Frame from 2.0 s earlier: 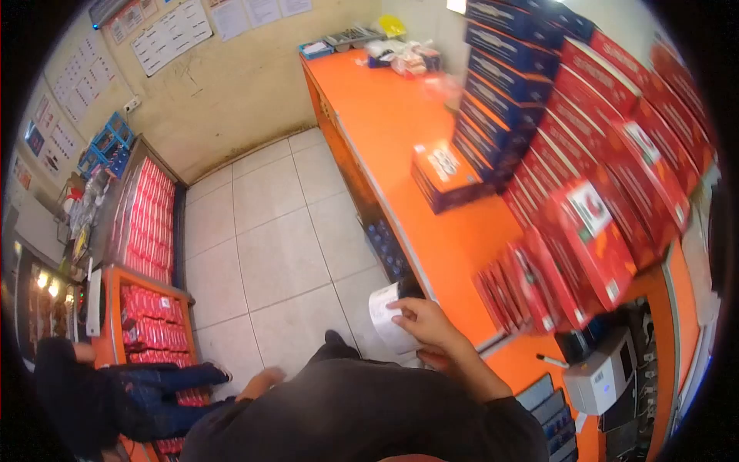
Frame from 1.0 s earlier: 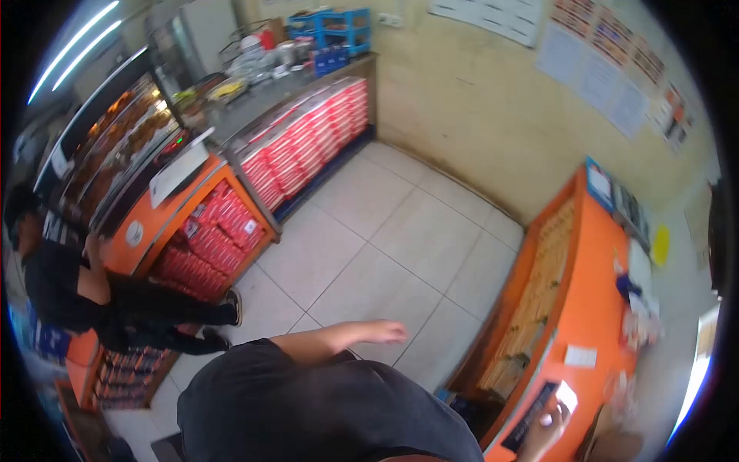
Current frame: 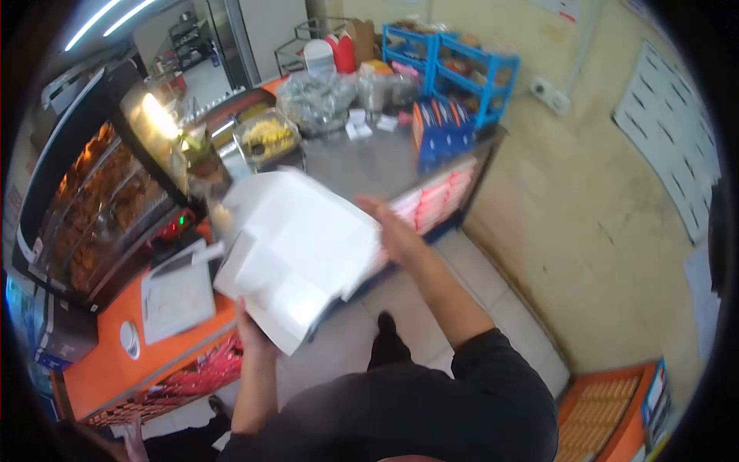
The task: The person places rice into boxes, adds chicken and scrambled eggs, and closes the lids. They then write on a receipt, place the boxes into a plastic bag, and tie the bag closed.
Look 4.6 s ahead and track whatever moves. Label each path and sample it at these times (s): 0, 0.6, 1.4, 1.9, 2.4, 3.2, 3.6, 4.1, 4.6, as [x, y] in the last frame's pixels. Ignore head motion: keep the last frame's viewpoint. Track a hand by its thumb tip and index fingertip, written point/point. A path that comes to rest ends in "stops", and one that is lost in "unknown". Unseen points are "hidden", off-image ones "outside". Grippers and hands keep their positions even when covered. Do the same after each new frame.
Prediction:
orange and blue takeaway box: [298, 256] [277, 143] [277, 143] [249, 169] [245, 154] stops
orange and blue takeaway box: [427, 131] [379, 135] [213, 214] [185, 223] [257, 192] [249, 194] stops
orange and blue takeaway box: [445, 128] [445, 128] [445, 128] [445, 128] [445, 123] [370, 117] [358, 108] [300, 113] [291, 120]
orange and blue takeaway box: [462, 126] [462, 126] [462, 126] [462, 126] [462, 126] [462, 126] [462, 126] [438, 105] [248, 233]
left hand: [238, 294]/[259, 274] [316, 183]/[306, 178] [179, 211]/[180, 200] [143, 214]/[146, 202] [236, 166]/[243, 156] [377, 126]/[366, 111] [348, 108]/[346, 106] [337, 125]/[327, 111] [297, 240]/[257, 227]
right hand: [368, 211]/[355, 201] [387, 134]/[392, 116] [276, 161]/[261, 155] [284, 186]/[281, 188] [397, 106]/[405, 93] [384, 122]/[386, 100] [395, 106]/[386, 116] [444, 107]/[453, 103] [305, 250]/[276, 198]

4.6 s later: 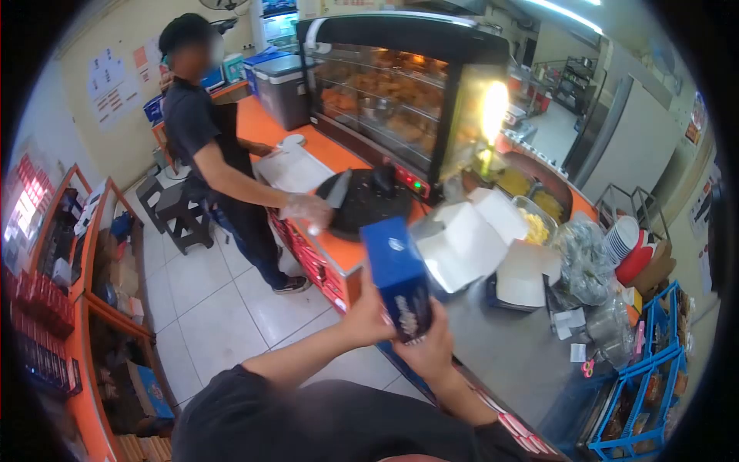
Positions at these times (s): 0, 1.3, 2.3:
orange and blue takeaway box: [397, 277] [130, 242] [227, 129]
left hand: [400, 328]/[406, 284] [111, 229]/[107, 228] [194, 119]/[200, 119]
right hand: [391, 338]/[433, 298] [130, 218]/[130, 220] [223, 116]/[224, 115]

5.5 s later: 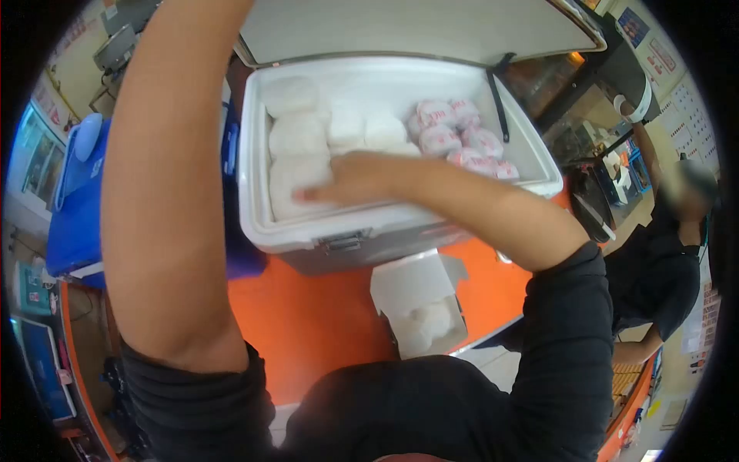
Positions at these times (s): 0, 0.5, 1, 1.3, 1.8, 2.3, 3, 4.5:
orange and blue takeaway box: [420, 306] [420, 306] [420, 306] [420, 306] [416, 304] [451, 338] [597, 406] [630, 202]
paper-wrapped rice ball: hidden hidden hidden [419, 333] [412, 329] [435, 361] [590, 404] [630, 208]
paper-wrapped rice ball: hidden hidden hidden [436, 328] [449, 316] [472, 366] [587, 424] [636, 213]

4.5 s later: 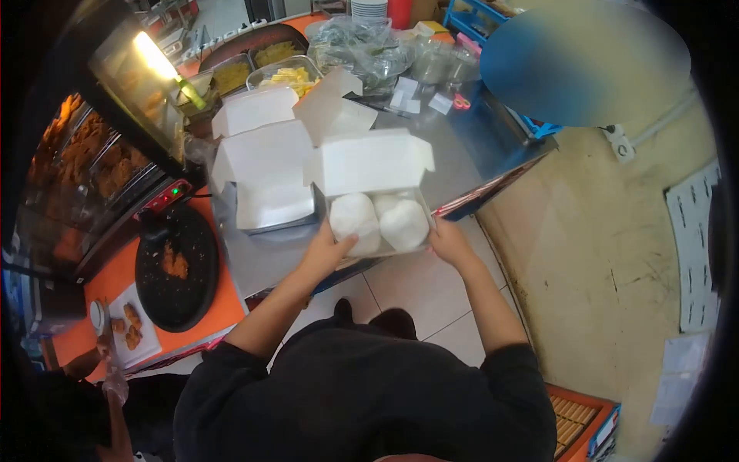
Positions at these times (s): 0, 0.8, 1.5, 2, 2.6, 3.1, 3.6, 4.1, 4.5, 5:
orange and blue takeaway box: [338, 110] [338, 110] [338, 110] [341, 99] [345, 86] [347, 86] [335, 100] [347, 100] stops
orange and blue takeaway box: [374, 194] [358, 148] [358, 148] [358, 148] [358, 148] [389, 164] [376, 174] stops
paper-wrapped rice ball: [353, 219] [353, 171] [259, 215] [248, 216] stops
paper-wrapped rice ball: [403, 223] [383, 163] [250, 89] [237, 160] stops
paper-wrapped rice ball: [82, 360] [82, 360] [82, 360] [82, 360] [377, 162] [404, 45] [325, 121] [325, 121] hidden hidden
left hand: [353, 238]/[337, 211] [357, 174]/[347, 145] [261, 217]/[249, 189] [233, 194]/[228, 180] [330, 113]/[324, 104] [367, 125]/[368, 120] [241, 108]/[236, 100] [189, 136]/[187, 139] [278, 73]/[270, 64] [317, 106]/[305, 96]
right hand: [428, 228]/[426, 228] [395, 168]/[379, 149] [256, 102]/[256, 79] [270, 107]/[269, 106] [386, 178]/[372, 151] [423, 59]/[386, 46] [362, 96]/[347, 91] [415, 82]/[409, 76] [314, 92]/[312, 69] [356, 82]/[344, 79]

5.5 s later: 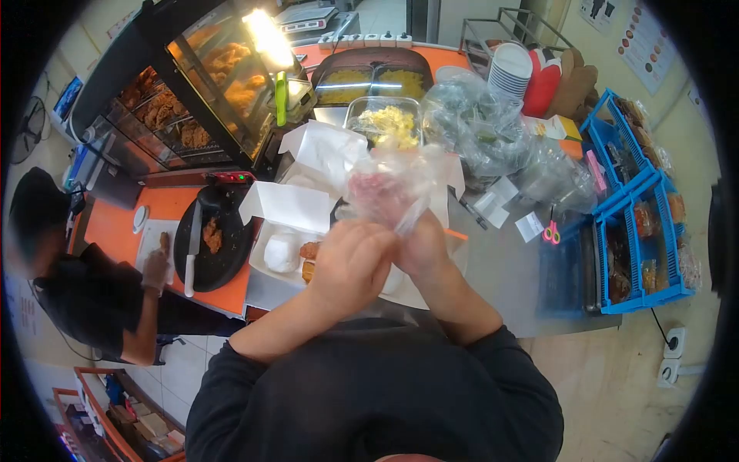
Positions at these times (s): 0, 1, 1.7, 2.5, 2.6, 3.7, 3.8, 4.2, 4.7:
orange and blue takeaway box: [439, 191] [439, 191] [439, 191] [413, 208] stops
orange and blue takeaway box: [413, 283] [413, 283] [413, 283] [413, 283] [413, 283] [410, 269] [412, 270] [407, 272] [398, 262]
small black scoop: hidden hidden hidden hidden hidden [386, 140] [387, 135] [375, 201] [374, 223]
portion of scrambled egg: hidden hidden hidden hidden hidden [387, 154] [387, 145] [379, 210] [377, 229]
left hand: [386, 243]/[391, 235] [411, 252]/[411, 237] [428, 183]/[432, 167] [372, 188]/[370, 172] [357, 189]/[363, 169] [380, 246]/[382, 244] [384, 250]/[386, 241] [383, 259]/[382, 233] [333, 286]/[336, 261]
right hand: [404, 191]/[366, 181] [445, 175]/[403, 154] [475, 97]/[457, 90] [385, 138]/[382, 135] [388, 133]/[385, 130] [382, 143]/[378, 136] [384, 134]/[380, 128] [375, 196]/[366, 185] [391, 221]/[371, 206]

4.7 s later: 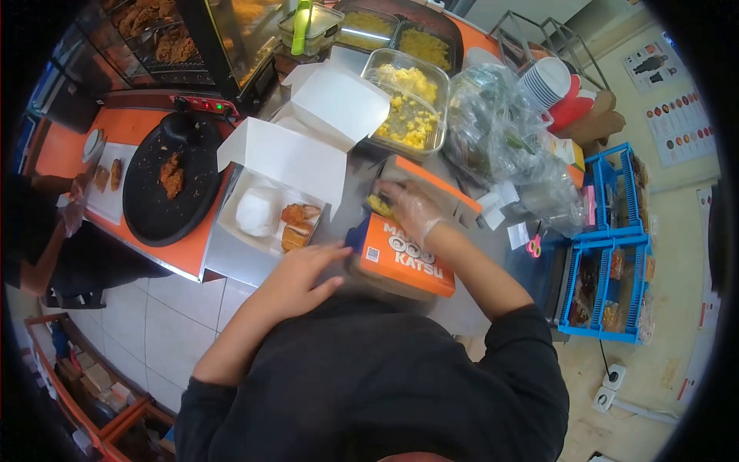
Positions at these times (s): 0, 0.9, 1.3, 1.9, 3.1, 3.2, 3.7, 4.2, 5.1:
small black scoop: [382, 201] hidden hidden [425, 108] [250, 216] [253, 217] [428, 102] hidden hidden
portion of scrambled egg: hidden hidden hidden [419, 112] [268, 239] stops
left hand: [338, 279]/[344, 248] [274, 291]/[241, 260] [273, 290]/[241, 258] [274, 289]/[242, 258] [255, 293]/[243, 269] [255, 290]/[242, 266] [265, 284]/[239, 251] [268, 283]/[238, 251] unknown
right hand: [403, 204]/[384, 181] [382, 107]/[375, 105] [424, 138]/[406, 131] [424, 112]/[415, 97] [267, 234]/[235, 218] [267, 232]/[239, 201] [428, 114]/[422, 103] [388, 92]/[390, 77] [413, 129]/[401, 118]

